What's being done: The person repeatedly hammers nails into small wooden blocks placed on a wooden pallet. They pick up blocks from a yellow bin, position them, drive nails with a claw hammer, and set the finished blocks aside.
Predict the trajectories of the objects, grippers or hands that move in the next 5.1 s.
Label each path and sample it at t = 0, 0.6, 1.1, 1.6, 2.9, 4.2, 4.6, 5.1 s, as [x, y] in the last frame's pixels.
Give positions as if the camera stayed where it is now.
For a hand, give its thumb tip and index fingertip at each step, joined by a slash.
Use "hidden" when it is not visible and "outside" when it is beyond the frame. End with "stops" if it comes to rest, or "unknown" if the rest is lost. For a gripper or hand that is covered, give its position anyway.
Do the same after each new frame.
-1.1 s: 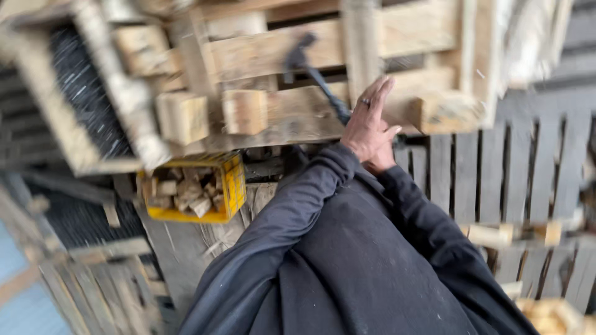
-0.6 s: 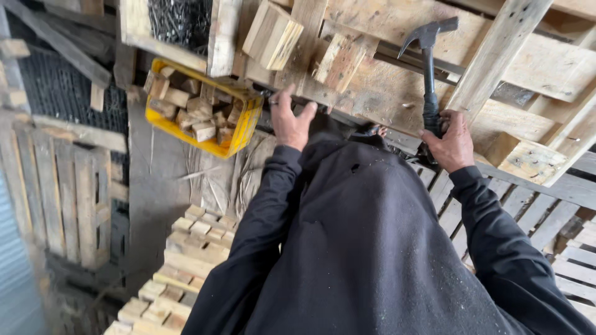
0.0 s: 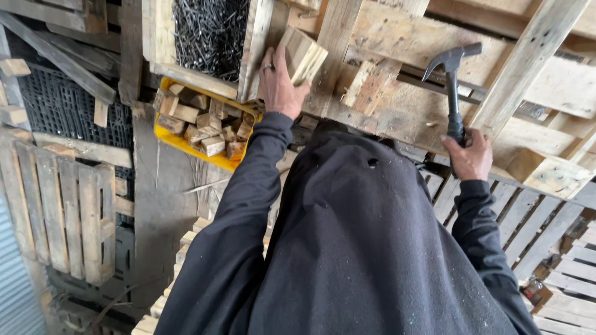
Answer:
black claw hammer: [453, 98] [452, 93] [453, 103] [449, 96] [449, 104] [449, 107] [449, 107] [443, 105]
pale wooden block with dark streaks: [301, 56] [307, 79] [385, 124] [314, 67] [283, 70] stops
wooden block with printed stamp: [365, 86] [365, 86] [365, 86] [365, 86] [365, 86] [341, 81] hidden hidden
wooden block with a knot: hidden hidden hidden hidden hidden [294, 117] [323, 111] [370, 110]
left hand: [307, 81]/[279, 39] [293, 86]/[326, 91] [375, 146]/[364, 98] [322, 93]/[284, 61] unknown
right hand: [442, 139]/[464, 132] [442, 133]/[465, 127] [438, 139]/[460, 128] [437, 141]/[457, 127] [435, 149]/[459, 143] [340, 113]/[350, 52] [351, 123]/[384, 76] [432, 140]/[453, 134]

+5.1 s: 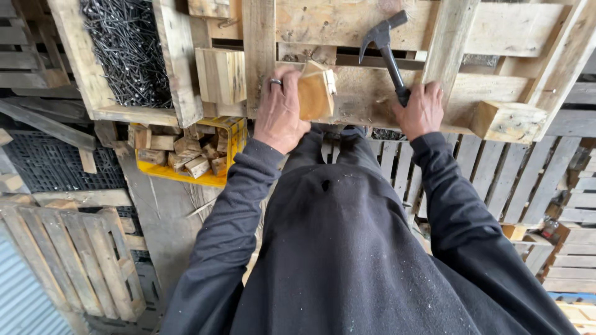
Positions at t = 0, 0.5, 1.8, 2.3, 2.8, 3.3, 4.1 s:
black claw hammer: [392, 67] [483, 113] [383, 141] [372, 145] [377, 143] [382, 139] [447, 173]
wooden block with a knot: [315, 91] [316, 88] [301, 79] [314, 83] [318, 81] [339, 70] [352, 69]
left hand: [305, 119]/[299, 73] [296, 108]/[293, 74] [313, 106]/[280, 58] [324, 111]/[287, 77] [335, 106]/[298, 71] [346, 103]/[312, 63] [356, 91]/[325, 52]
right hand: [395, 104]/[415, 93] [423, 158]/[416, 149] [376, 153]/[381, 161] [369, 159]/[372, 169] [374, 155]/[375, 167] [380, 155]/[379, 164] [432, 169]/[437, 174]

